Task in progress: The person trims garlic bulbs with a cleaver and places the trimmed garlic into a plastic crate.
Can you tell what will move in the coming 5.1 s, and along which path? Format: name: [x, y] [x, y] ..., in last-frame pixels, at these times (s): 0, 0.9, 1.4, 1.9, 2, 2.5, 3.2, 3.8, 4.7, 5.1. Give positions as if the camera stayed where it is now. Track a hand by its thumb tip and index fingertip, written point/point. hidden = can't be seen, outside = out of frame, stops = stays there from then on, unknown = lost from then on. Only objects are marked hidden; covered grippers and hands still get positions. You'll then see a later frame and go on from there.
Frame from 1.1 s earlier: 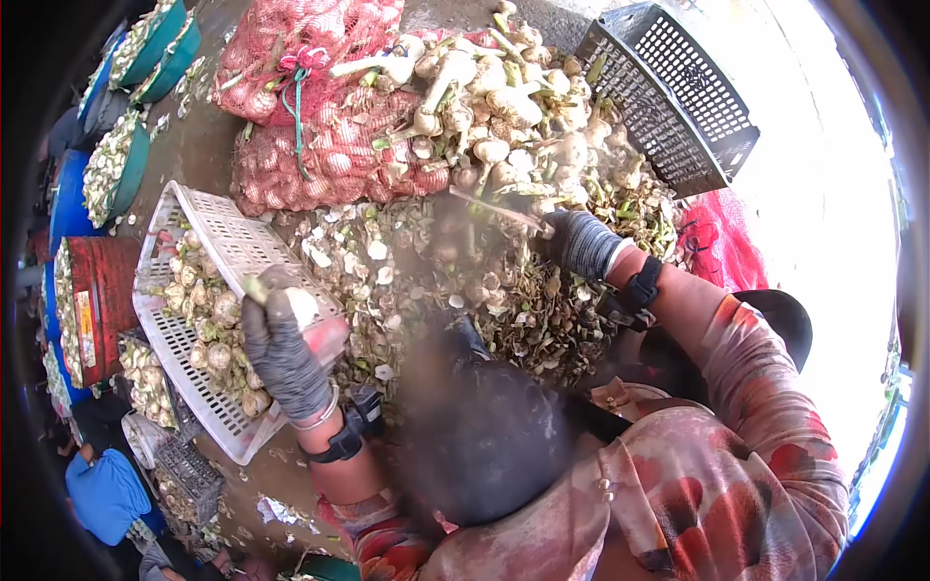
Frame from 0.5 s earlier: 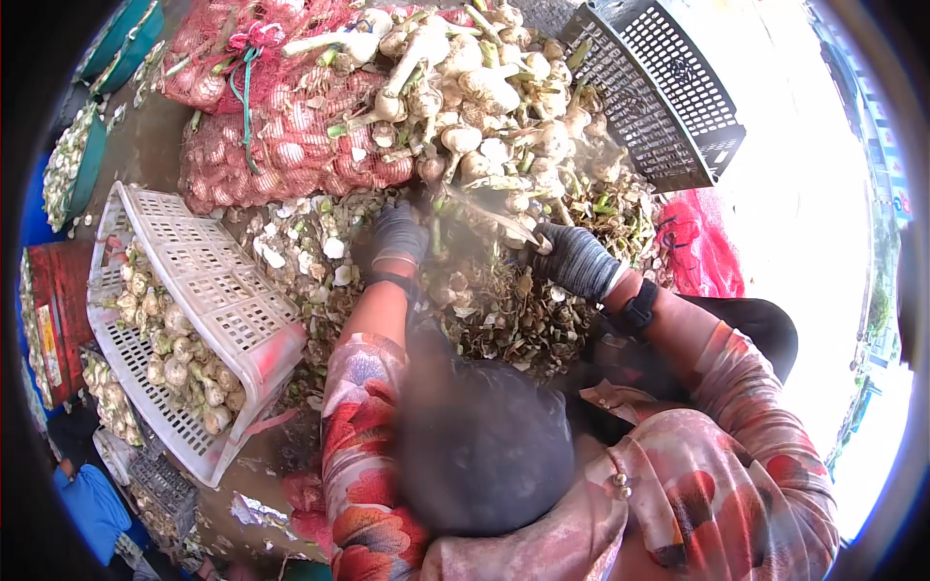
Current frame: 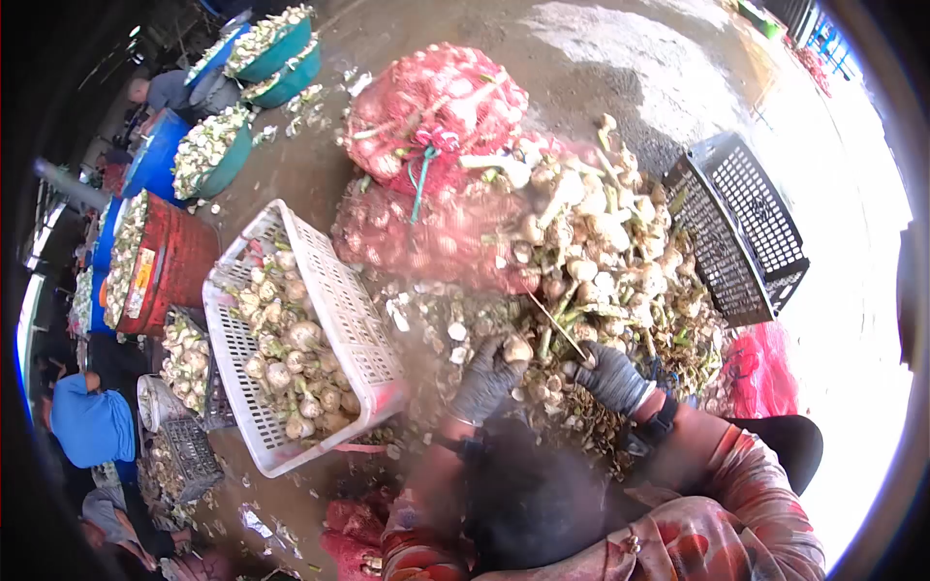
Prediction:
steel cleaver: [558, 327] [505, 389] [512, 407] [589, 346] [580, 348] [537, 375] [576, 329] [533, 333] [646, 303] [594, 316]
garlic bulb: [516, 350] [508, 365] [514, 375] [301, 366] [300, 357] hidden hidden hidden hidden hidden
garlic bulb: hidden hidden [523, 349] [523, 349] [523, 349] [514, 346] [505, 394] [519, 374] hidden hidden
garlic bulb: [583, 269] [583, 269] [583, 269] [583, 269] [583, 269] [583, 269] [583, 269] [583, 269] [581, 269] [568, 286]
left hand: [523, 362]/[515, 334] [521, 385]/[518, 355] [514, 406]/[513, 384] [342, 382]/[369, 339] [464, 358]/[461, 326] [514, 349]/[507, 332] [532, 401]/[509, 363] [514, 360]/[520, 346] [593, 280]/[563, 272] [573, 302]/[566, 286]
right hand: [565, 370]/[568, 357] [557, 395]/[555, 372] [573, 399]/[563, 387] [607, 371]/[618, 365] [602, 374]/[612, 366] [584, 386]/[585, 373] [595, 360]/[596, 352] [533, 383]/[538, 353] [642, 336]/[642, 337] [626, 346]/[634, 335]

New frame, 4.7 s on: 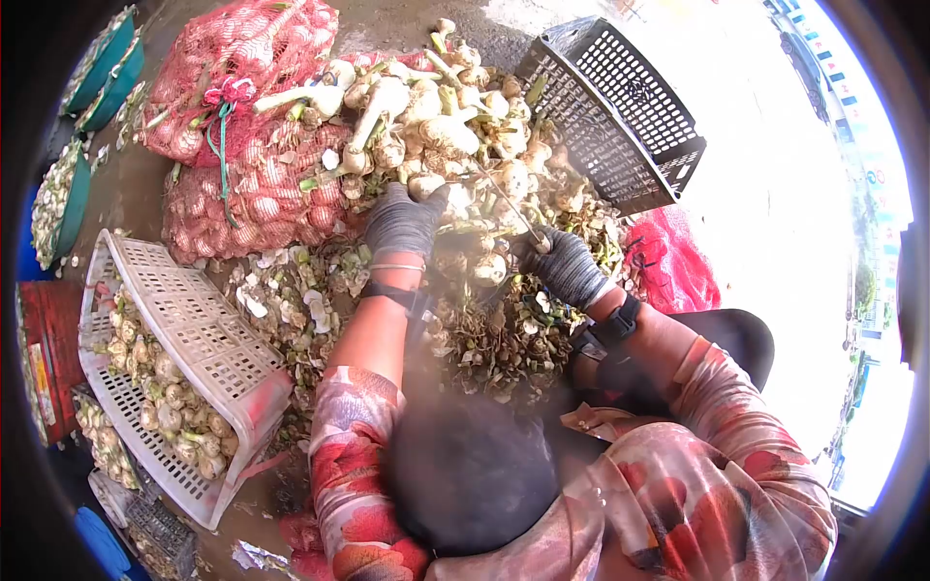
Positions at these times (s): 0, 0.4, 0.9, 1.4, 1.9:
steel cleaver: [513, 209] [449, 240] [402, 336] [343, 309] [342, 278]
garlic bulb: [426, 187] [413, 212] [382, 305] [355, 333] [365, 323]
left hand: [439, 197]/[403, 197] [421, 229]/[408, 212] [404, 343]/[386, 310] [394, 340]/[364, 303] [336, 302]/[355, 286]
right hand: [517, 249]/[519, 250] [499, 267]/[506, 251] [467, 317]/[453, 300] [394, 344]/[398, 318] [376, 337]/[371, 296]

